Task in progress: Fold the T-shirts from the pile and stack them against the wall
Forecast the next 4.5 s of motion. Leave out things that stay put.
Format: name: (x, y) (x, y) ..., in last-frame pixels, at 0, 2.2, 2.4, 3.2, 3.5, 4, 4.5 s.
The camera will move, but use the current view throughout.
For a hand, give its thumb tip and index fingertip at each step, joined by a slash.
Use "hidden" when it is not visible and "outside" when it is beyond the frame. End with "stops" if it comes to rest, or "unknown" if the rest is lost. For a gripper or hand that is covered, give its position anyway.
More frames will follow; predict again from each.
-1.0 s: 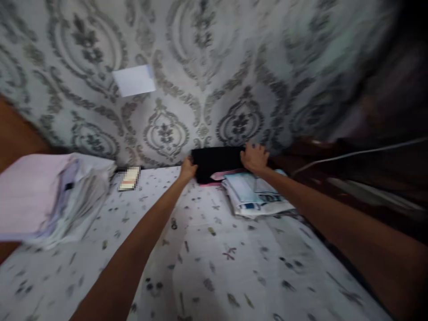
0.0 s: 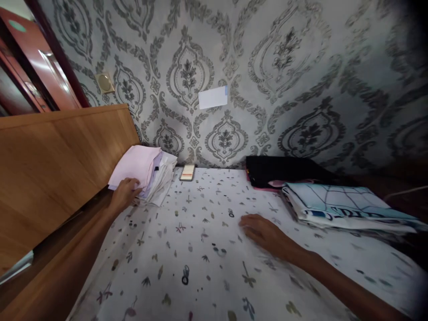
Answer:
pink printed T-shirt: (135, 166) (224, 295) (200, 291) (199, 264) (199, 281) stops
left hand: (140, 188)/(140, 185) (74, 210)/(92, 205) (143, 198)/(147, 197) (125, 266)/(116, 268) (114, 269)/(115, 264) (141, 222)/(141, 219) (138, 204)/(141, 201)

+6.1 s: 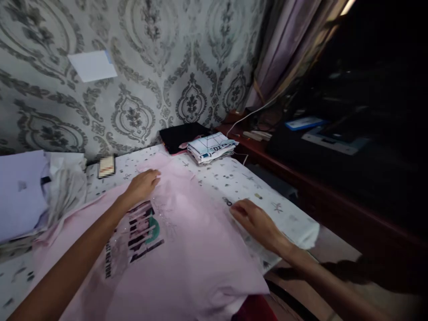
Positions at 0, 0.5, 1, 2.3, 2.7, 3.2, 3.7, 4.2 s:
pink printed T-shirt: (157, 245) (162, 242) (164, 241) (162, 246) (165, 230) (164, 232) (163, 230) (164, 227)
left hand: (158, 178)/(160, 176) (185, 167)/(186, 168) (191, 167)/(193, 163) (163, 206)/(166, 201) (84, 212)/(89, 208) (74, 202)/(82, 199) (99, 203)/(105, 196) (91, 203)/(89, 197)
right hand: (231, 208)/(231, 212) (239, 224)/(240, 228) (247, 220)/(246, 219) (224, 203)/(220, 205) (165, 159)/(161, 154) (164, 147)/(162, 146) (164, 157)/(157, 151) (174, 174)/(173, 169)

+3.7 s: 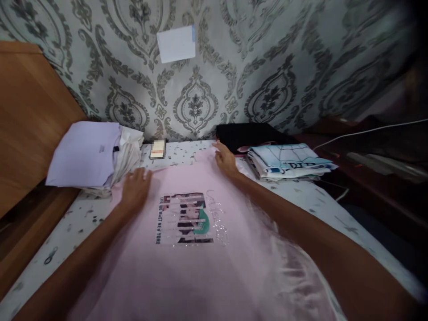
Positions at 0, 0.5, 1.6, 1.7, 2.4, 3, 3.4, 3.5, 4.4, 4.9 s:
pink printed T-shirt: (197, 234) (197, 230) (197, 223) (195, 222) (193, 232) (193, 227) (194, 226) (193, 226) (194, 226) (195, 230)
left hand: (148, 183)/(154, 177) (141, 179)/(140, 173) (103, 224)/(97, 227) (102, 231)/(94, 235) (62, 304)/(72, 285) (66, 291)/(55, 300) (59, 288)/(68, 274) (72, 266)/(81, 249) (112, 209)/(110, 204) (94, 220)/(103, 207)
right hand: (219, 155)/(212, 146) (225, 179)/(224, 172) (189, 234)/(183, 222) (177, 259)/(170, 243) outside outside outside outside outside outside

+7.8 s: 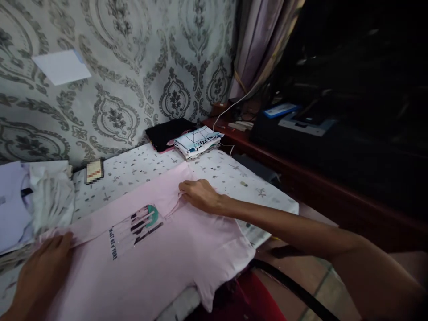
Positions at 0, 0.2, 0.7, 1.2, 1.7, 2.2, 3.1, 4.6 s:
pink printed T-shirt: (147, 243) (146, 243) (150, 240) (155, 237) (157, 235) (155, 235) (155, 237) (149, 243)
left hand: (69, 265)/(85, 250) (68, 260)/(82, 243) (61, 246)/(72, 239) (48, 264)/(55, 260) (54, 233)/(63, 227) (18, 258)/(24, 250) (66, 250)/(61, 236) (53, 266)/(64, 261)
right hand: (186, 190)/(184, 193) (190, 196)/(186, 198) (187, 165)/(184, 164) (181, 173)/(179, 170) (167, 177)/(165, 174) (168, 177)/(165, 174) (169, 178)/(164, 172) (178, 191)/(172, 188)

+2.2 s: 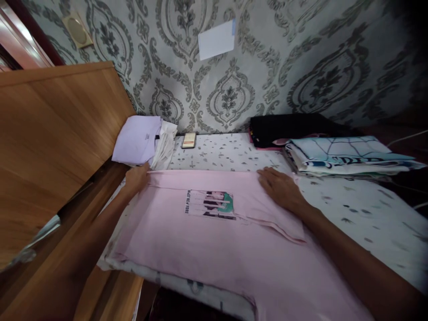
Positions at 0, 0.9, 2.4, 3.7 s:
left hand: (145, 173)/(147, 170) (162, 184)/(161, 174) (157, 189)/(160, 190) (234, 193)/(232, 179)
right hand: (260, 178)/(256, 172) (263, 180)/(257, 170) (274, 201)/(264, 193) (267, 183)/(269, 175)

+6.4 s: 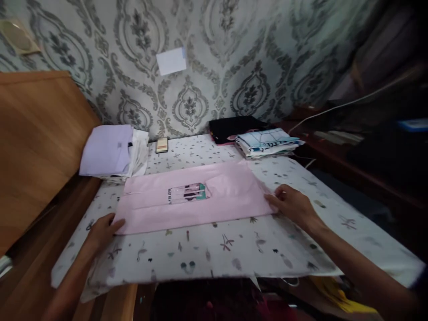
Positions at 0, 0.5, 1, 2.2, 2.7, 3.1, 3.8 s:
pink printed T-shirt: (194, 196) (199, 213) (199, 215) (189, 216) (200, 216) stops
left hand: (126, 218)/(117, 223) (113, 240)/(106, 243) (129, 187)/(124, 192) (166, 207)/(169, 191) (233, 192)/(229, 192) (243, 191)/(236, 192) (240, 180)/(233, 183)
right hand: (264, 195)/(274, 198) (288, 223)/(302, 227) (238, 178)/(237, 174) (293, 199)/(284, 195) (309, 245)/(309, 243) (313, 250)/(312, 247) (315, 239)/(315, 243)

